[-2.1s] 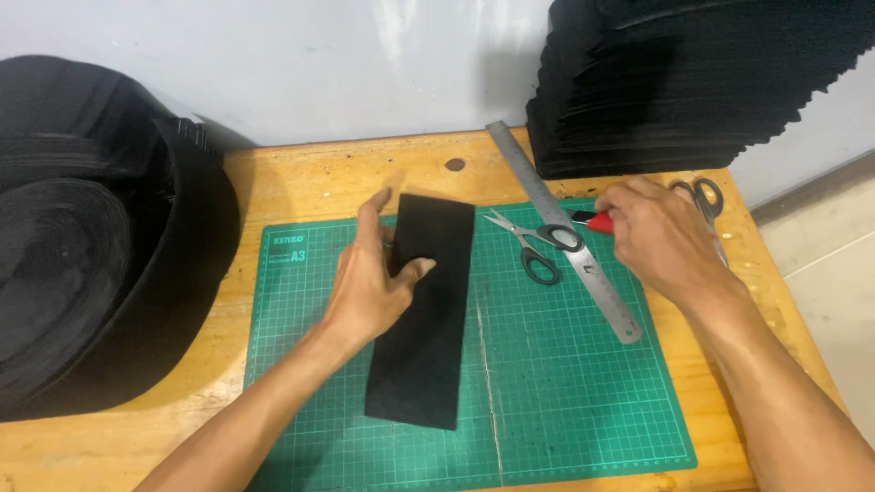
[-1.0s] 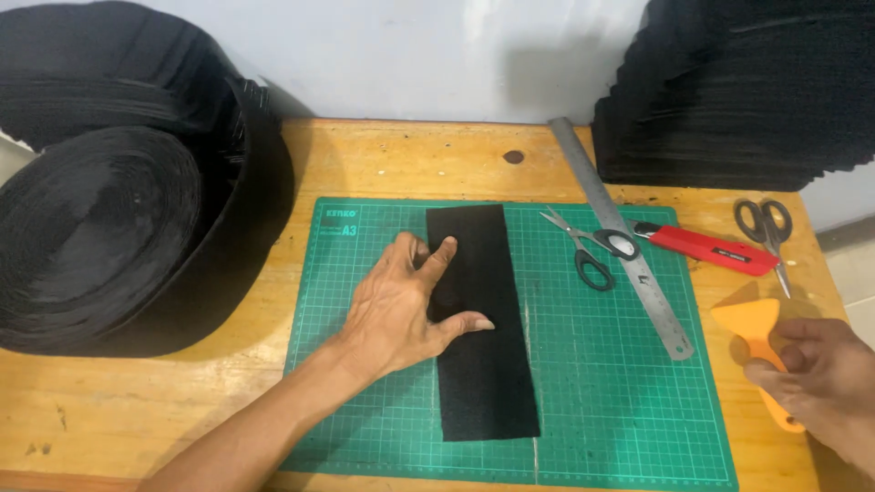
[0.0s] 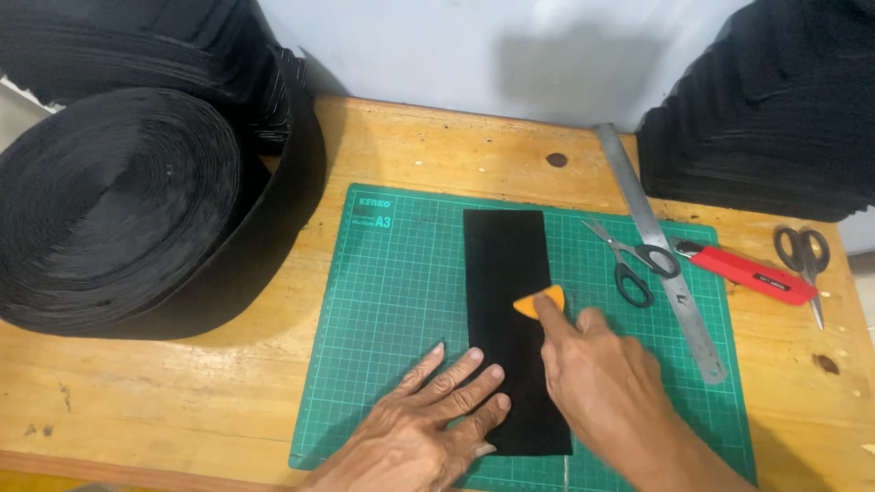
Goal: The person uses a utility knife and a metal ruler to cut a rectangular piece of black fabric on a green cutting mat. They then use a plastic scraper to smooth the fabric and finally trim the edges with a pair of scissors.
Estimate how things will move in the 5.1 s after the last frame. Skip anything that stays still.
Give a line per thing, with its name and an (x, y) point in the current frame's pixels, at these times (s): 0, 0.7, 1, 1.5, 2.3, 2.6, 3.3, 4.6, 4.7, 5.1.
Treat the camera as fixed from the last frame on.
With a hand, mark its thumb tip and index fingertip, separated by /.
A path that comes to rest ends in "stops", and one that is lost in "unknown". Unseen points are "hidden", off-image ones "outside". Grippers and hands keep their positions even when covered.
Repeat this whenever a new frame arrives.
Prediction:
black rectangular fabric piece: (511, 329) (511, 329) (514, 330) (513, 331) (508, 338) (489, 334) (491, 333) (510, 331) stops
orange plastic scraper: (536, 303) (526, 337) (508, 203) (513, 302) (479, 233) (480, 289) (485, 276) (525, 287) (536, 331) (525, 203)
right hand: (547, 348)/(539, 298) (540, 373)/(530, 329) (523, 226)/(517, 211) (526, 336)/(516, 295) (493, 262)/(478, 234) (492, 313)/(489, 293) (497, 305)/(492, 278) (541, 303)/(536, 294) (549, 358)/(540, 324) (548, 213)/(537, 205)

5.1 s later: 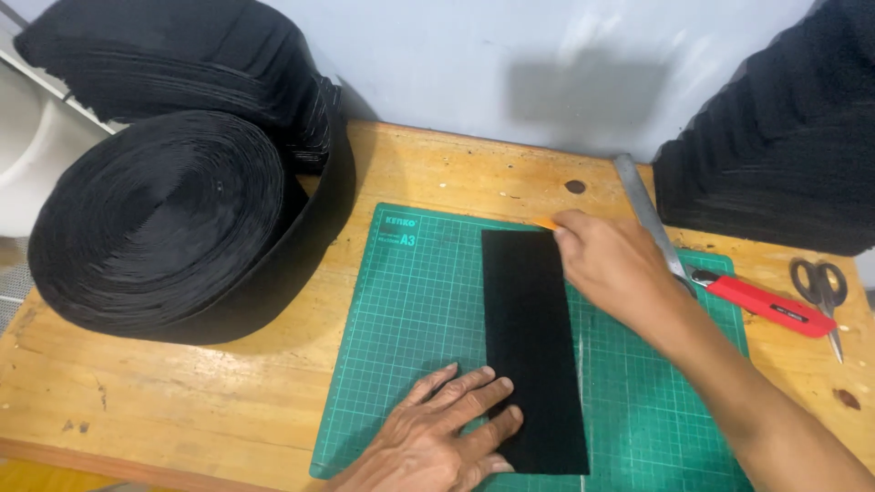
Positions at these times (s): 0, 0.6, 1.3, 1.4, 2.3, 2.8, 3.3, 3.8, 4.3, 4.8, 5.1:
black rectangular fabric piece: (530, 348) (521, 348) (486, 355) (486, 359) (518, 336) (521, 333) (521, 338) (490, 339) (527, 341) (512, 346) (520, 349)
orange plastic scraper: (547, 224) (674, 386) (675, 370) (676, 370) (560, 360) (530, 271) (472, 230) (456, 273) (486, 366) (479, 303) (480, 240)
left hand: (513, 458)/(517, 410) (496, 338)/(499, 289) (434, 421)/(420, 372) (434, 421)/(415, 373) (510, 436)/(534, 418) (513, 423)/(522, 411) (490, 449)/(513, 425) (485, 448)/(509, 425) (498, 474)/(519, 441) (492, 457)/(514, 437) (498, 446)/(516, 432)
right hand: (569, 234)/(558, 227) (654, 400)/(655, 366) (656, 400)/(659, 367) (659, 399)/(662, 366) (564, 402)/(556, 364) (556, 308)/(552, 292) (512, 260)/(505, 246) (498, 312)/(491, 282) (514, 399)/(510, 355) (524, 338)/(515, 307) (521, 275)/(513, 256)

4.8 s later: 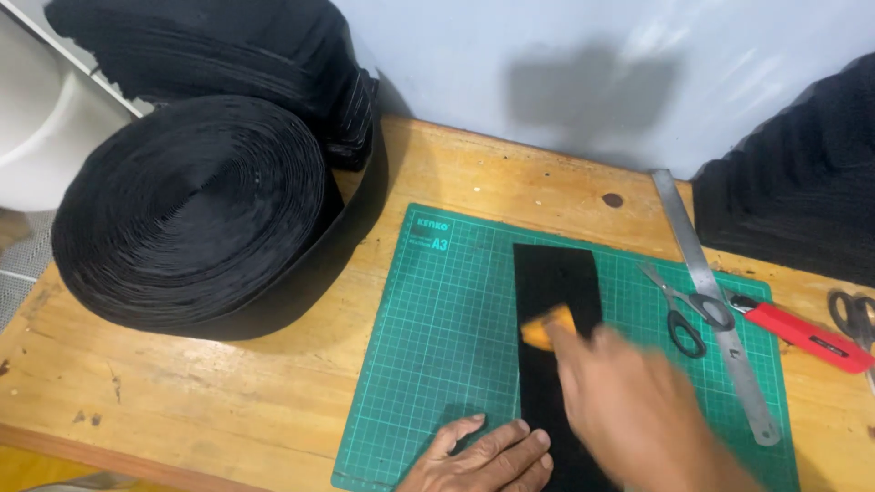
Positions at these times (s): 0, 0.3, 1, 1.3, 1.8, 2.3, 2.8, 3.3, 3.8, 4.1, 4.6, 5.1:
black rectangular fabric piece: (547, 366) (555, 370) (569, 367) (563, 364) (566, 374) (578, 381) (576, 351) (568, 303) (597, 250) (611, 241) (635, 298) (615, 200)
orange plastic scraper: (545, 328) (546, 262) (562, 237) (604, 406) (603, 289) (619, 243) outside outside stops
black-handled scissors: (685, 306) (685, 306) (685, 306) (685, 306) (685, 306) (685, 306) (685, 306) (684, 300) (640, 292) (698, 291) (739, 280) (696, 319)
left hand: (524, 481)/(548, 462) (531, 470)/(551, 457) (540, 455)/(555, 453) (543, 458)/(548, 436) (533, 469)/(557, 467) outside/(558, 471) (554, 448)/(545, 419) (554, 295)/(519, 238) (592, 179)/(547, 144) (609, 201)/(598, 165) (665, 322)/(671, 278) (645, 235)/(629, 168)
right hand: (559, 358)/(548, 324) (557, 291)/(547, 271) (575, 256)/(563, 250) (609, 435)/(599, 389) (605, 306)/(597, 305) (615, 244)/(599, 235) (816, 388)/(845, 373) (683, 339)/(712, 314) (642, 329)/(665, 300) (653, 312)/(687, 276) (691, 295)/(718, 277) (685, 346)/(649, 351)

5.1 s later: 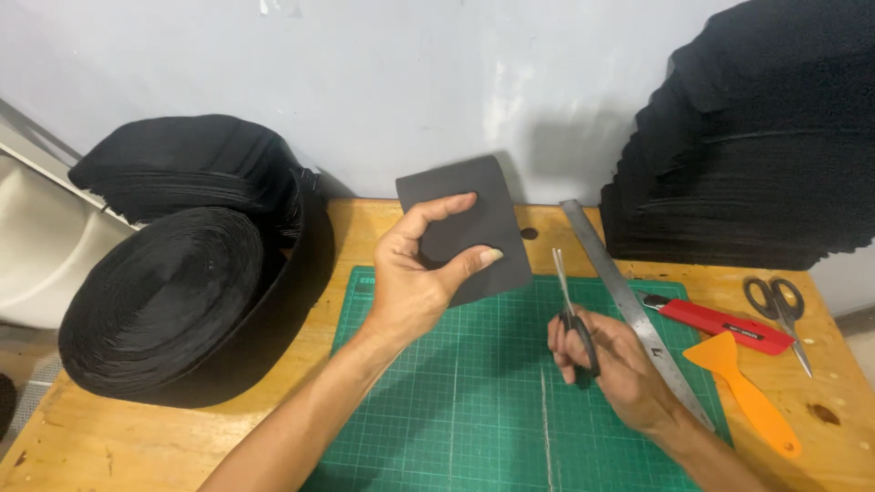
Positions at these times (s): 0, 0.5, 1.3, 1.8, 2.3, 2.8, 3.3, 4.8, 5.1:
black rectangular fabric piece: (465, 228) (506, 266) (494, 255) (472, 238) (476, 242) (477, 246) (482, 248) (492, 259) (509, 271)
black-handled scissors: (570, 314) (619, 292) (589, 300) (562, 330) (558, 328) (558, 329) (562, 328) (566, 327) (607, 298)
left hand: (495, 251)/(470, 203) (532, 287)/(526, 259) (529, 280)/(522, 250) (517, 269)/(501, 239) (521, 271)/(510, 243) (523, 273)/(511, 248) (525, 277)/(516, 252) (531, 294)/(521, 264) (548, 308)/(534, 281)
right hand: (569, 340)/(554, 353) (577, 327)/(580, 297) (573, 333)/(567, 322) (559, 351)/(551, 366) (555, 348)/(558, 377) (555, 351)/(552, 373) (557, 361)/(559, 375) (563, 342)/(556, 367) (579, 327)/(574, 321)

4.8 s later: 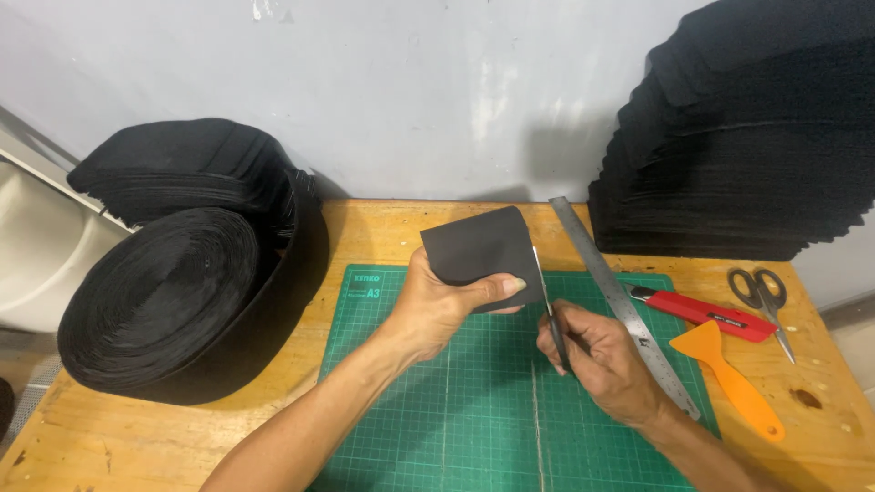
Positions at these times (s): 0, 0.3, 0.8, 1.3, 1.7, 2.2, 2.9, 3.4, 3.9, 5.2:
black rectangular fabric piece: (480, 251) (497, 265) (478, 246) (475, 244) (479, 246) (488, 259) (495, 263) (484, 246) (483, 251) (504, 272)
black-handled scissors: (551, 316) (590, 287) (586, 294) (554, 319) (560, 319) (557, 310) (585, 290) (581, 293) (561, 318) (563, 314)
left hand: (517, 285)/(508, 256) (535, 299)/(521, 273) (499, 259)/(488, 246) (497, 259)/(487, 237) (499, 262)/(489, 242) (508, 275)/(499, 251) (518, 286)/(506, 262) (499, 262)/(483, 236) (501, 263)/(484, 239) (512, 279)/(495, 250)
right hand: (551, 332)/(544, 357) (566, 318)/(561, 312) (585, 317)/(580, 343) (550, 344)/(555, 359) (554, 343)/(539, 346) (557, 335)/(546, 347) (573, 322)/(560, 327) (573, 328)/(553, 325) (560, 333)/(535, 344) (540, 356)/(543, 326)

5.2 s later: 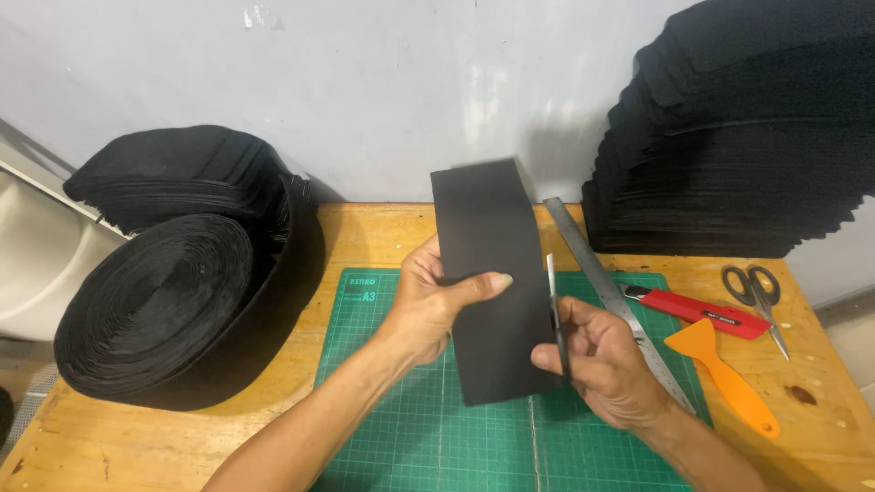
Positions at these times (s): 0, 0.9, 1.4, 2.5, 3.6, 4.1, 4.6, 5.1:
black rectangular fabric piece: (496, 273) (473, 268) (485, 285) (497, 303) (487, 300) (494, 318) (495, 317) (503, 326)
left hand: (504, 281)/(487, 252) (476, 248)/(461, 228) (494, 265)/(480, 245) (504, 278)/(490, 257) (500, 273)/(488, 258) (501, 273)/(488, 259) (505, 280)/(492, 266) (514, 292)/(499, 278)
right hand: (534, 357)/(537, 327) (553, 335)/(571, 359) (546, 330)/(521, 339) (534, 356)/(532, 326) (536, 339)/(541, 357) (547, 333)/(516, 335) (545, 327)/(535, 353) (547, 326)/(537, 349)

